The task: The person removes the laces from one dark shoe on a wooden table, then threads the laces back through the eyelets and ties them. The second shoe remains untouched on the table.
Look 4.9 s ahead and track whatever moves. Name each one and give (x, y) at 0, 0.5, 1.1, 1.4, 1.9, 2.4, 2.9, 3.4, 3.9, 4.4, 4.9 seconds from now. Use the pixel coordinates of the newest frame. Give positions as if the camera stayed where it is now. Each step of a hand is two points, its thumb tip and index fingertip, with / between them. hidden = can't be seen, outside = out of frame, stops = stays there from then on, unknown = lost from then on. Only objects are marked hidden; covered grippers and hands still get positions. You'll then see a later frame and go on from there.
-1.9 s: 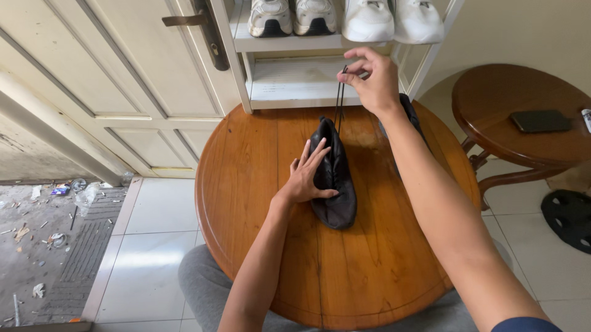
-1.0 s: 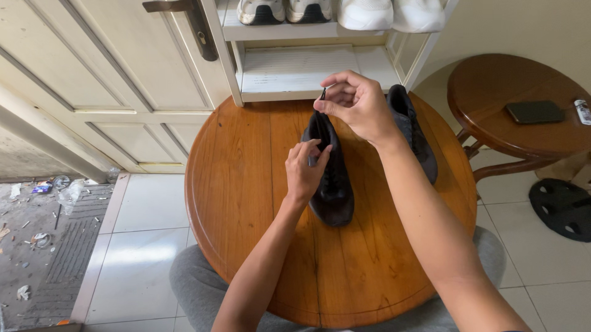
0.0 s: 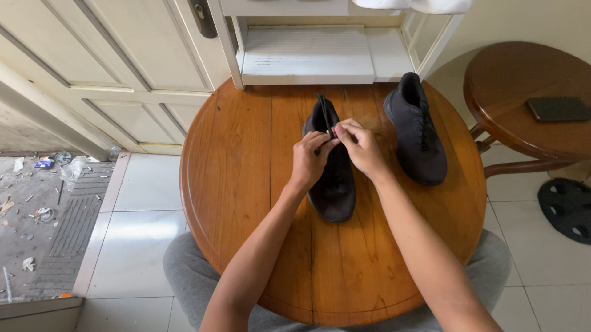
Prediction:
black shoelace: (330, 132) (331, 136) (328, 142) (329, 144) (332, 148) (332, 149) (333, 149) (332, 151) (336, 153) (336, 146) (332, 148)
left hand: (336, 141)/(332, 136) (338, 145)/(329, 143) (331, 135)/(326, 137) (330, 139)/(327, 142) (335, 149)/(333, 145) (335, 149)/(333, 144) (332, 150)/(326, 151) (334, 150)/(325, 153) (334, 153)/(332, 151) (325, 145)/(325, 141) (291, 143)/(286, 145)
right hand: (337, 129)/(332, 132) (349, 131)/(344, 130) (343, 139)/(339, 136) (337, 148)/(338, 146) (337, 153)/(339, 144) (335, 147)/(332, 138) (341, 149)/(338, 141) (343, 145)/(341, 135) (363, 137)/(362, 131) (389, 125)/(386, 116) (391, 148)/(390, 140)

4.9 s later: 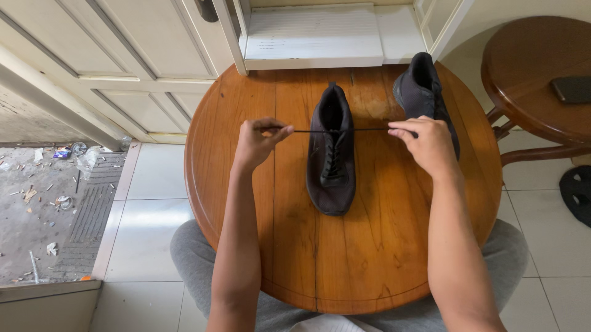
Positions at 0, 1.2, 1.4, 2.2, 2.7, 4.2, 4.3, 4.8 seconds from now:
left hand: (291, 130)/(285, 132) (323, 133)/(322, 131) (320, 132)/(319, 131) (317, 142)/(313, 140) (326, 154)/(323, 151) (306, 128)/(304, 140) (303, 125)/(307, 134) (311, 120)/(317, 125)
right hand: (395, 134)/(394, 126) (353, 135)/(356, 131) (356, 133)/(359, 130) (349, 140)/(346, 142) (335, 152)/(339, 149) (372, 135)/(368, 140) (376, 130)/(370, 134) (376, 121)/(366, 126)

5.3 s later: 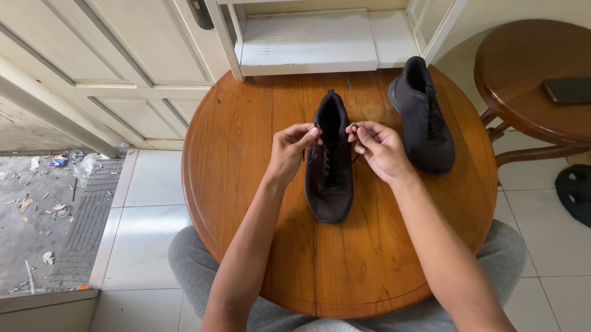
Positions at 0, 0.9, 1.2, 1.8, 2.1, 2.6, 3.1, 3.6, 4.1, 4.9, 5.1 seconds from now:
left hand: (315, 130)/(318, 129) (320, 135)/(323, 128) (325, 136)/(323, 131) (331, 141)/(334, 135) (329, 144)/(336, 136) (332, 147)/(336, 136) (327, 138)/(330, 135) (329, 143)/(331, 137) (332, 145)/(336, 140) (334, 145)/(333, 139) (323, 143)/(322, 138)
right hand: (361, 131)/(355, 127) (354, 138)/(350, 131) (348, 141)/(346, 135) (342, 146)/(342, 129) (340, 147)/(337, 135) (341, 143)/(339, 136) (332, 148)/(337, 144) (332, 152)/(335, 148) (332, 143)/(343, 131) (346, 142)/(340, 141) (351, 142)/(350, 144)

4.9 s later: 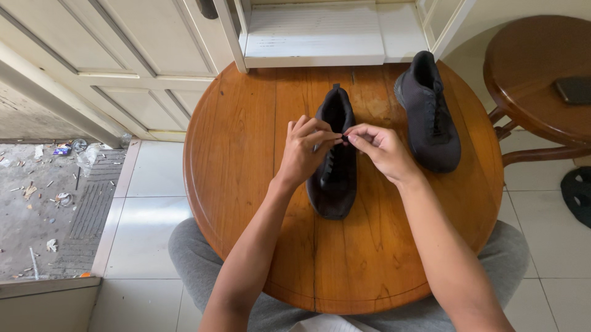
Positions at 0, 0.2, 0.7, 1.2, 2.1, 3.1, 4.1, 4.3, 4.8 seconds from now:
black shoelace: (338, 143) (337, 143) (336, 146) (336, 147) (337, 142) (337, 143) (335, 145) (337, 152) (341, 162)
left hand: (339, 142)/(338, 136) (328, 139)/(327, 134) (315, 141)/(314, 139) (318, 149)/(313, 135) (338, 143)/(322, 130) (333, 140)/(334, 135) (328, 134)/(328, 130) (341, 124)/(345, 122) (339, 138)/(340, 139)
right hand: (351, 139)/(345, 138) (356, 139)/(355, 141) (367, 140)/(367, 143) (366, 138)/(366, 140) (347, 138)/(351, 130) (339, 142)/(342, 134) (337, 151)/(341, 141) (335, 154)/(342, 144) (339, 158)/(349, 146)

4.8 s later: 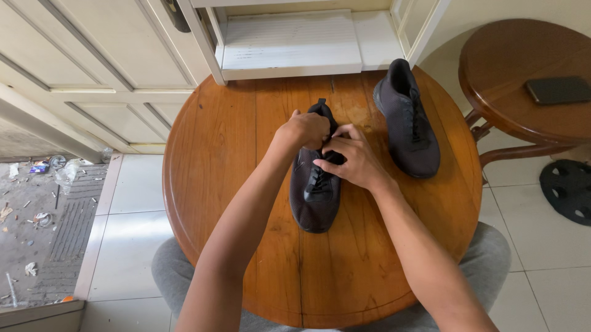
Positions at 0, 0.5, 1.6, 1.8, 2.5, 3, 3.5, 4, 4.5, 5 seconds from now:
black shoelace: (319, 170) (316, 162) (304, 153) (306, 153) (303, 162) (296, 168) (294, 169) (298, 170) (291, 171) (288, 170)
left hand: (317, 146)/(319, 146) (315, 143)/(318, 141) (319, 147)/(316, 145) (320, 149)/(319, 146) (316, 164)/(306, 139) (316, 163)/(312, 143) (312, 165)/(304, 141) (320, 165)/(307, 147) (311, 150)/(305, 147) (323, 184)/(309, 142)
right hand: (316, 167)/(326, 154) (324, 154)/(328, 146) (322, 155)/(327, 155) (325, 157)/(331, 154) (324, 150)/(325, 145) (321, 152)/(324, 144) (322, 144)/(318, 146) (336, 140)/(331, 142) (314, 160)/(315, 148) (312, 159)/(311, 152)

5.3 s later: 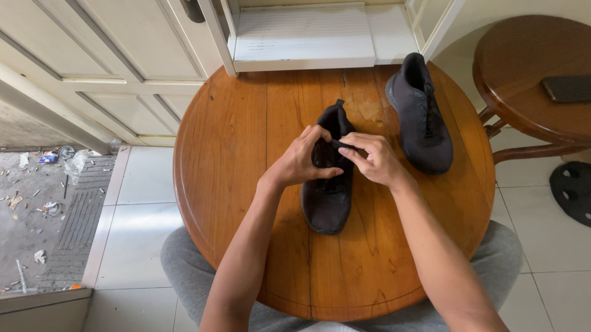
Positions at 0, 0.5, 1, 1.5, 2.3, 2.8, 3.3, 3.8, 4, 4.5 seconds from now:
dark sneaker: (328, 170) (329, 169) (334, 163) (335, 162) (336, 143) (338, 141) (340, 134) (342, 127) (342, 124) (351, 112)
black shoelace: (330, 164) (330, 162) (341, 156) (341, 156) (341, 156) (341, 156) (334, 134) (342, 119) (337, 119) (324, 124)
left hand: (340, 173)/(328, 140) (340, 170)/(329, 143) (343, 171)/(329, 134) (330, 179)/(321, 119) (331, 194)/(316, 136) (322, 184)/(322, 130) (314, 165)/(299, 118) (321, 143)/(292, 101) (318, 142)/(290, 103) (313, 135)/(287, 98)
right hand: (340, 151)/(339, 146) (336, 156)/(338, 146) (343, 147)/(345, 132) (355, 153)/(351, 126) (353, 144)/(366, 130) (351, 133)/(356, 122) (354, 136)/(356, 127) (380, 120)/(380, 114) (373, 126)/(376, 116) (364, 139)/(377, 124)

